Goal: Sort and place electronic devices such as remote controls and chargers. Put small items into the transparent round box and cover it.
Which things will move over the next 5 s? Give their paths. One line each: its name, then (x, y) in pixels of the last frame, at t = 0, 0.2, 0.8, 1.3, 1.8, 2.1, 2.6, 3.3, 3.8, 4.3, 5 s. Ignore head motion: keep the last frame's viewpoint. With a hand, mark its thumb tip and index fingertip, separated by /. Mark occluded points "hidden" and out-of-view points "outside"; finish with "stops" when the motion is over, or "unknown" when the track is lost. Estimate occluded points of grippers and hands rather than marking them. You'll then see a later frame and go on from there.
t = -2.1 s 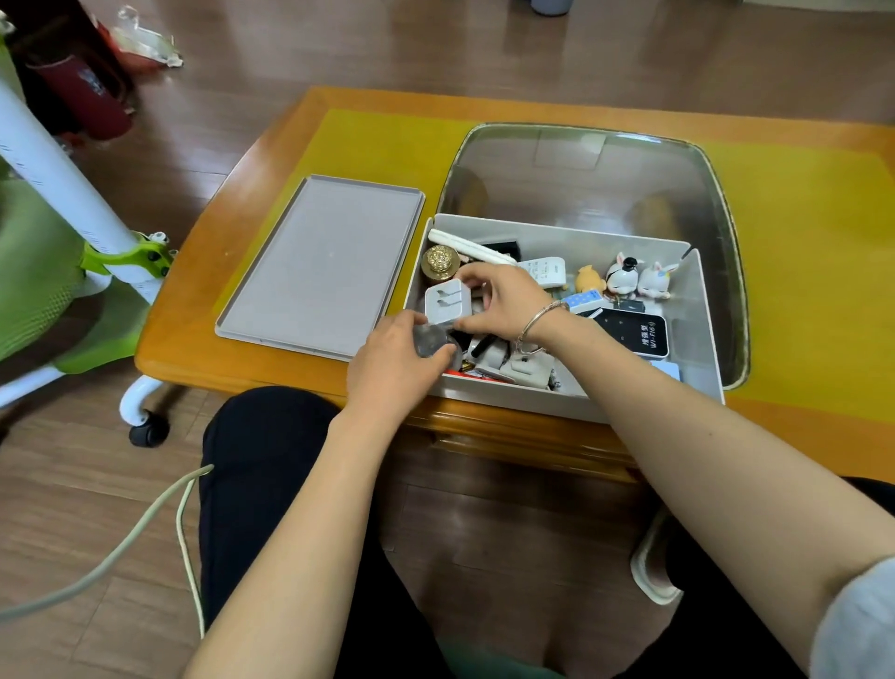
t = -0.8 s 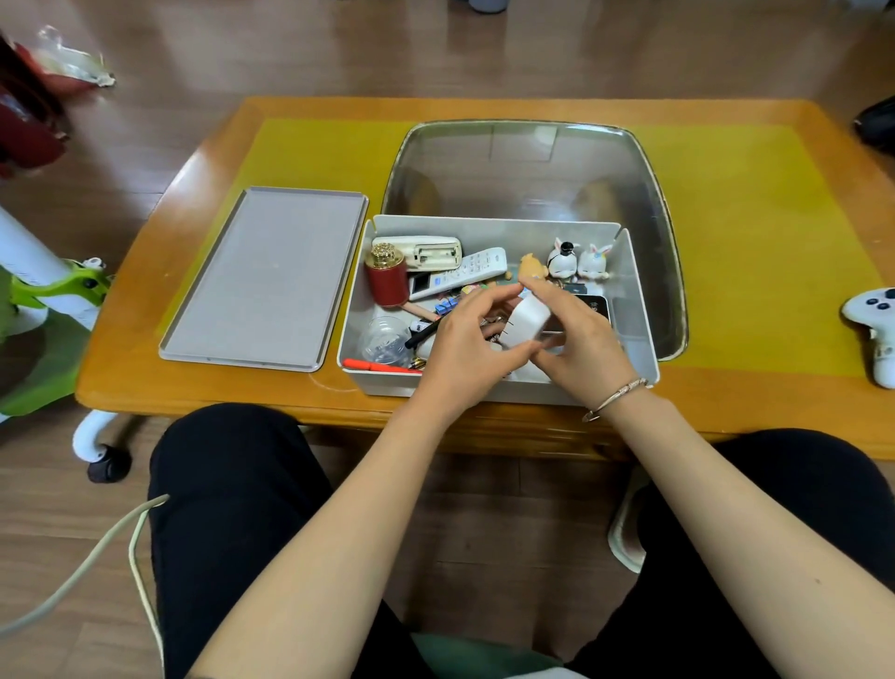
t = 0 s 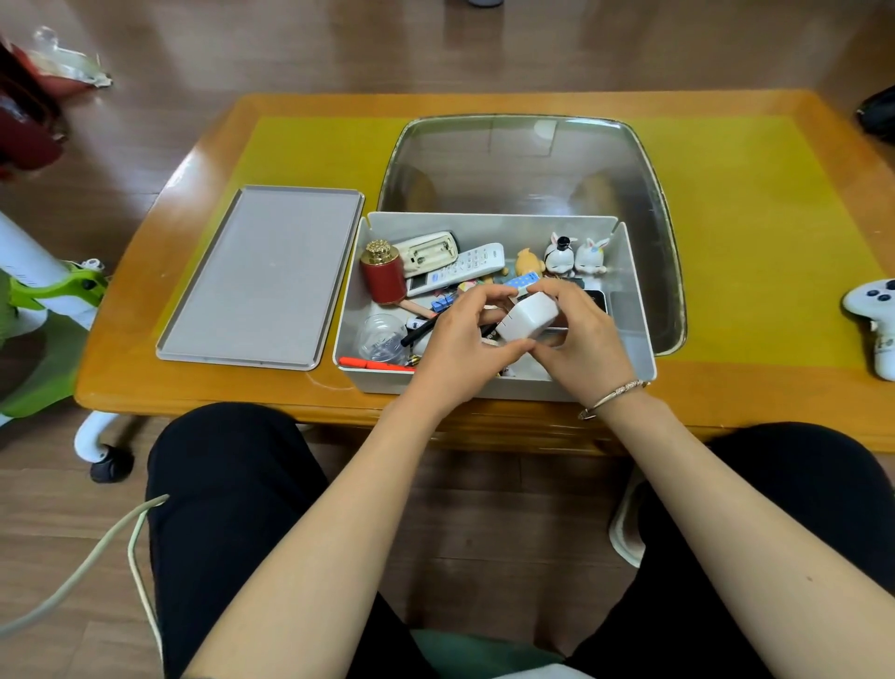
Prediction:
white square charger: (527, 316) (529, 311) (516, 298) (598, 306) (608, 347) (605, 363) (613, 367) (615, 366) (614, 351) stops
blue and white eraser: (522, 281) (522, 281) (522, 281) (522, 281) (522, 281) (522, 281) (522, 281) (522, 281) (522, 281) (522, 281) (476, 302)
left hand: (530, 339)/(513, 291) (517, 328)/(508, 296) (499, 301)/(497, 277) (583, 382)/(567, 323) (572, 377)/(566, 358) (572, 381)/(571, 336) (574, 378)/(592, 341) (575, 380)/(596, 331) (579, 385)/(589, 340) (397, 298)/(389, 265) (360, 302)/(356, 265)
right hand: (522, 339)/(529, 291) (511, 336)/(533, 285) (531, 323)/(536, 270) (582, 337)/(596, 282) (601, 371)/(582, 316) (626, 348)/(594, 343) (621, 331)/(583, 337) (614, 333)/(581, 329) (613, 322)/(577, 310) (544, 307)/(529, 274) (483, 316)/(461, 284)

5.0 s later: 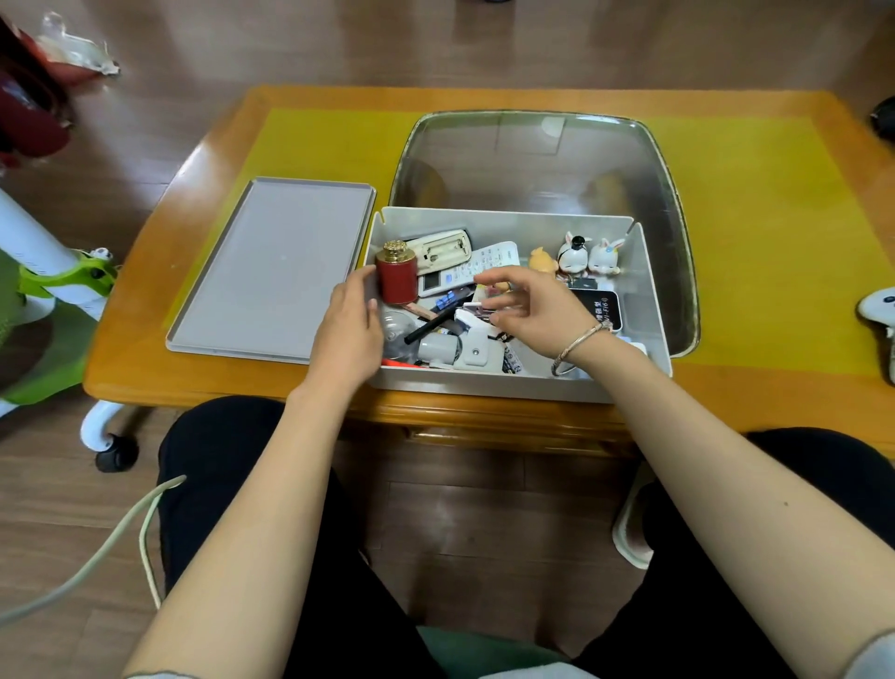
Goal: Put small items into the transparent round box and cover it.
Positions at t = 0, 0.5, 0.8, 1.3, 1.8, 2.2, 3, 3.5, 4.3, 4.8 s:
white remote control: (470, 267) (470, 267) (470, 269) (438, 294) (430, 300) (430, 300) (431, 304) (434, 298) stops
cream remote control: (436, 252) (436, 252) (436, 252) (436, 252) (437, 267) (434, 268) (431, 274) (452, 283) stops
red jar with gold top: (397, 273) (397, 273) (397, 273) (396, 274) (396, 275) (397, 275) (383, 253) (386, 246) stops
gray plastic gadget: (463, 351) (463, 351) (463, 351) (463, 351) (463, 351) (463, 351) (463, 351) (463, 351) (462, 352) (501, 310)
blue and white eraser: (492, 303) (442, 325) (431, 315) stops
left hand: (372, 298)/(369, 261) (369, 296)/(367, 258) (378, 282)/(369, 239) (392, 266)/(381, 236) (388, 267)/(383, 242) (388, 266)/(383, 242) (374, 251)/(360, 231) (376, 253)/(367, 228) (378, 256)/(366, 229) (373, 260)/(360, 232)
right hand: (497, 314)/(474, 282) (464, 308)/(456, 295) (495, 273)/(510, 248) (465, 312)/(449, 309) (455, 273)/(455, 239) (454, 261)/(450, 239) (453, 308)/(435, 282) (483, 297)/(468, 281) (482, 367)/(489, 344) (522, 338)/(522, 300)

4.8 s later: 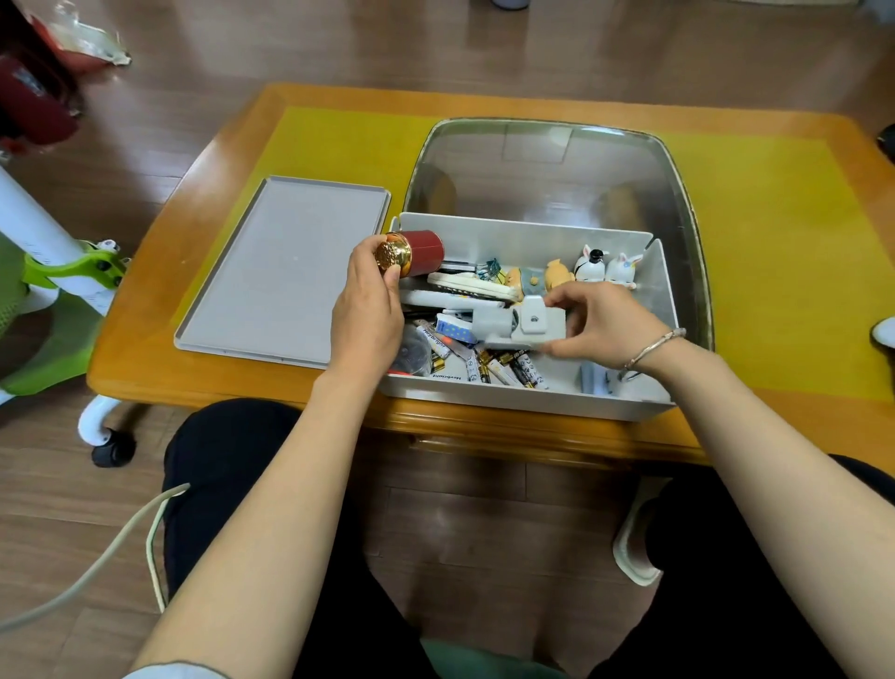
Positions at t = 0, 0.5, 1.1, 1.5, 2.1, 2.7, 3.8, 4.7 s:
white remote control: (449, 300) (449, 300) (457, 319) (462, 346) stops
cream remote control: (473, 286) (473, 286) (459, 304) (475, 325) stops
red jar with gold top: (411, 253) (412, 255) (408, 249) (436, 257) (566, 239) (559, 228) (488, 262) (488, 270)
gray plastic gadget: (519, 322) (545, 365) stops
flat black and white box: (453, 266) (453, 266) (453, 266) (439, 263) (428, 261) (424, 269) (454, 282) (456, 293)
left hand: (391, 267)/(379, 237) (388, 267)/(377, 236) (388, 267)/(374, 236) (411, 260)/(413, 232) (493, 286)/(505, 265) (496, 296)/(496, 281) (452, 285)/(439, 279) (463, 297)/(463, 295)
right hand: (539, 351)/(540, 312) (514, 322)/(515, 293) (484, 342)/(473, 312) (505, 293)/(496, 253) (545, 258)/(571, 224) (546, 239)/(568, 204) (488, 276)/(481, 236) (551, 325)/(521, 311)

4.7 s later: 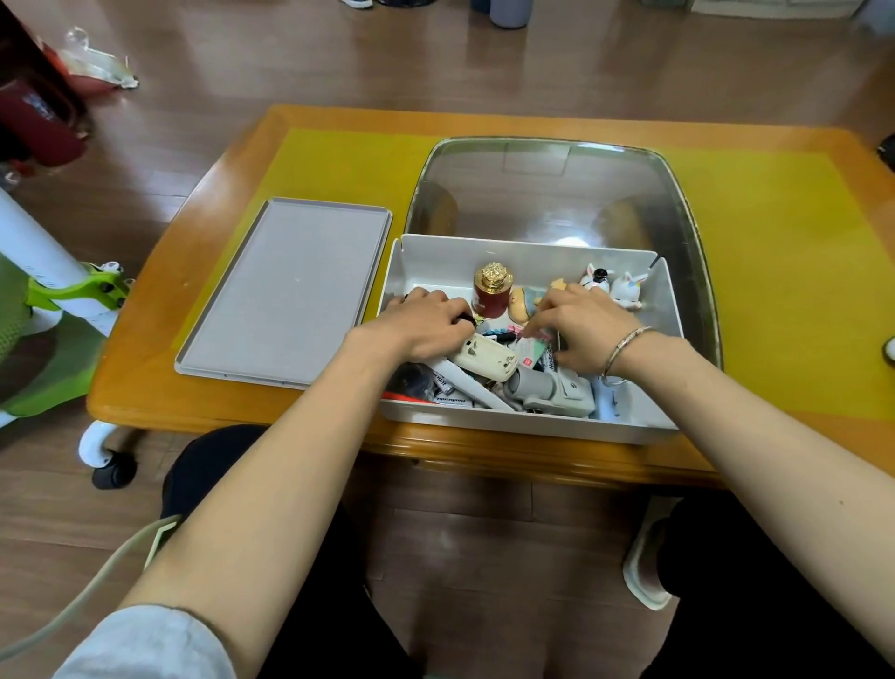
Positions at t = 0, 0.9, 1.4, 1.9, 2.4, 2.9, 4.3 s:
small white, green and pink box: (529, 350) (495, 281) (486, 282) (463, 264) (454, 276) (457, 294) (462, 294)
left hand: (466, 318)/(466, 315) (467, 284)/(469, 279) (463, 292)/(469, 268) (474, 294)/(457, 229) (462, 299)/(446, 258) (427, 298)/(439, 272) (469, 320)/(476, 314)
right hand: (556, 346)/(525, 332) (508, 295)/(498, 269) (504, 284)/(487, 259) (487, 266)/(467, 242) (488, 276)/(494, 254) (490, 297)/(487, 262) (494, 305)/(491, 265)

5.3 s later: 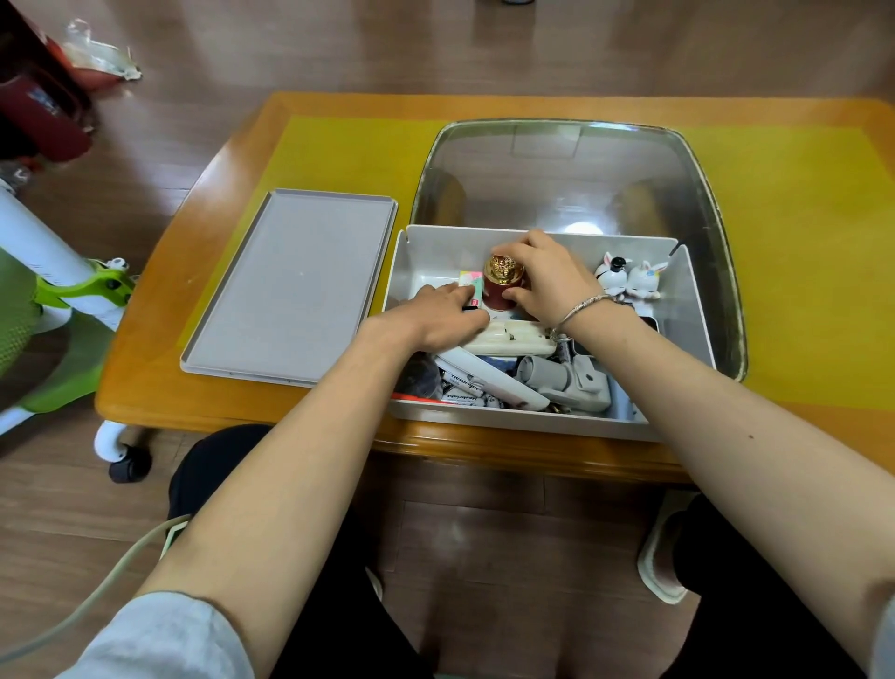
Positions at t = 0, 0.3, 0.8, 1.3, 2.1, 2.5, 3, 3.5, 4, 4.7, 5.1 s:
gray storage box: (545, 332) (545, 332) (545, 332) (545, 332) (552, 332) (553, 334) (573, 335) (607, 336) stops
white remote control: (492, 378) (492, 378) (492, 378) (492, 378) (485, 291) (574, 318) stops
cream remote control: (506, 339) (506, 339) (506, 339) (472, 344) (460, 318) (531, 333) stops
red jar with gold top: (502, 280) (501, 281) (549, 283) stops
transparent round box: (420, 375) (420, 375) (420, 375) (420, 375) (420, 375) (420, 375) (455, 378) (500, 385) (515, 323) (526, 334) (535, 344)
transparent round lid: (420, 372) (420, 372) (420, 372) (420, 372) (420, 372) (420, 372) (455, 374) (502, 375) (522, 310) (533, 323) (542, 337)
left hand: (481, 313)/(470, 295) (480, 312)/(470, 283) (486, 315)/(470, 275) (416, 317)/(413, 285) (391, 327)/(399, 289) (387, 328)/(392, 288) (417, 346)/(411, 303) (450, 346)/(444, 308) (546, 336)/(503, 305) (560, 365)/(514, 311) (557, 375)/(519, 306)
right hand: (507, 296)/(495, 251) (517, 291)/(507, 241) (562, 327)/(554, 304) (496, 340)/(496, 306) (499, 306)/(490, 276) (478, 354)/(471, 318) (440, 411)/(433, 355) (502, 393)/(499, 360) (536, 359)/(532, 312) (527, 311)/(524, 323) (531, 304)/(521, 313)

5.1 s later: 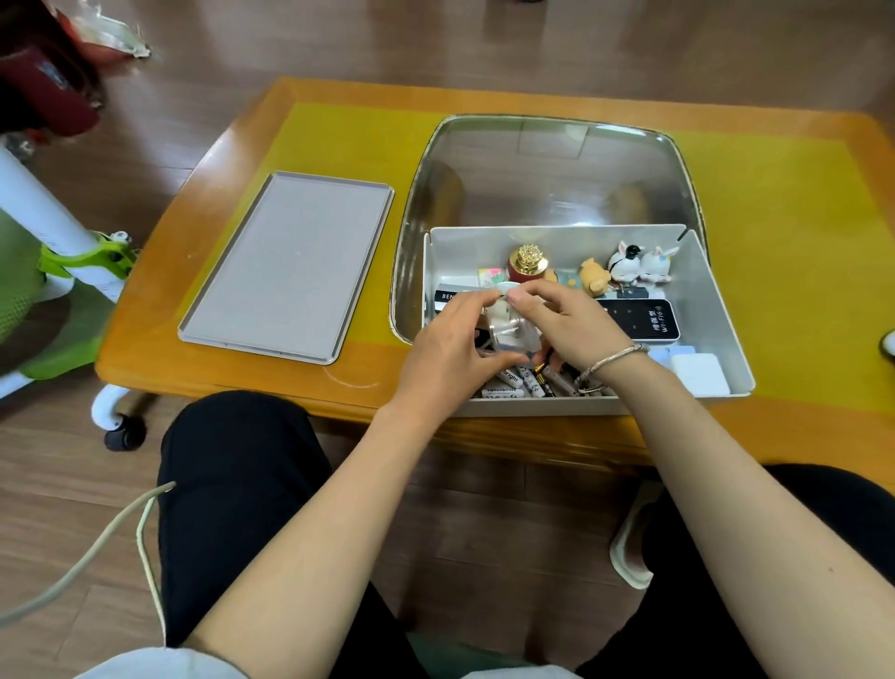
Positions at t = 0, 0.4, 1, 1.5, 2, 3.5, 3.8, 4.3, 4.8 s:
white remote control: (543, 300) (543, 300) (543, 300) (546, 298) (519, 376) stops
transparent round box: (512, 326) (509, 323) (481, 300) (449, 284) (450, 281) (453, 282) stops
transparent round lid: (519, 321) (524, 317) (630, 304) (642, 315) (653, 324) (653, 324) (653, 324) hidden hidden
pink binder clip: hidden hidden hidden hidden hidden (543, 315) (551, 313) (565, 309) (577, 322)
left hand: (530, 355)/(499, 290) (533, 355)/(503, 288) (506, 318)/(462, 269) (473, 307)/(426, 255) (477, 304)/(421, 255) (480, 302)/(424, 254) stops
right hand: (508, 288)/(501, 297) (515, 336)/(507, 296) (605, 314)/(630, 312) (580, 327)/(583, 318) (497, 342)/(507, 356) (538, 329)/(527, 302) (553, 323)/(538, 316) (569, 298)/(566, 300) (572, 307)/(572, 300)

